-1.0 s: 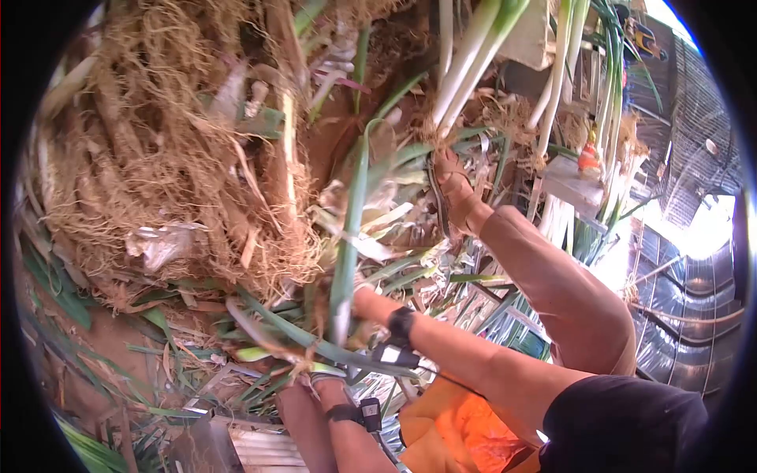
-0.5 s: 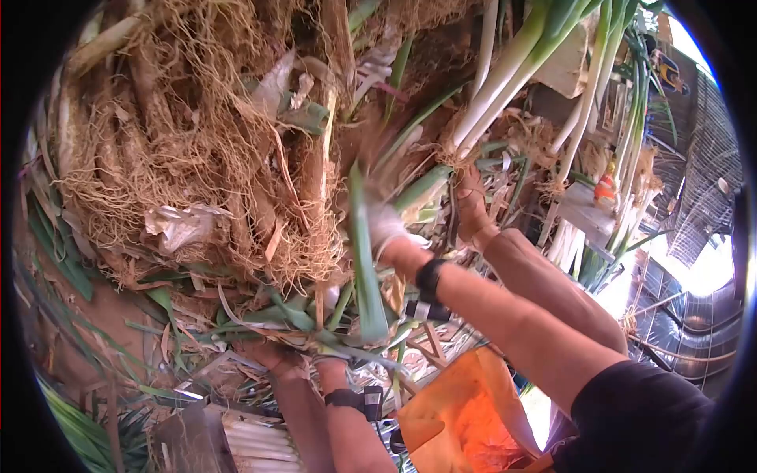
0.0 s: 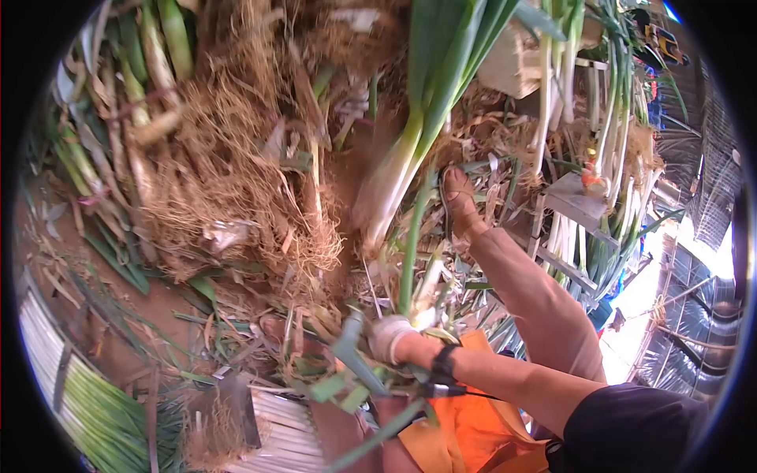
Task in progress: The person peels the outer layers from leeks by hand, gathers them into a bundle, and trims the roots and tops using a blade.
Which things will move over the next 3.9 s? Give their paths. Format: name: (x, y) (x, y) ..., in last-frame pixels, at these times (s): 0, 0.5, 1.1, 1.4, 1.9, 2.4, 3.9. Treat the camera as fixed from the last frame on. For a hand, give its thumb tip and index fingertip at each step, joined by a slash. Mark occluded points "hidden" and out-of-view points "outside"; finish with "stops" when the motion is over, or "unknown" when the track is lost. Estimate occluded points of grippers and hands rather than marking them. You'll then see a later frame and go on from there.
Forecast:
bunch of loose leek leaves and peelings: (361, 367) (406, 455) hidden hidden hidden hidden hidden
small bunch of peeled leeks with green tops: (423, 118) (423, 118) (423, 118) (424, 102) (572, 92) hidden hidden
left hand: (383, 379)/(384, 371) outside (299, 464)/(287, 453) (401, 432)/(406, 415) (408, 421)/(404, 407) (594, 457)/(584, 442) (555, 397)/(543, 391)
right hand: (368, 346)/(374, 341) (389, 439)/(377, 419) (354, 242)/(384, 191) (399, 138)/(396, 129) (553, 115)/(537, 102) (693, 121)/(684, 100) (497, 386)/(495, 385)

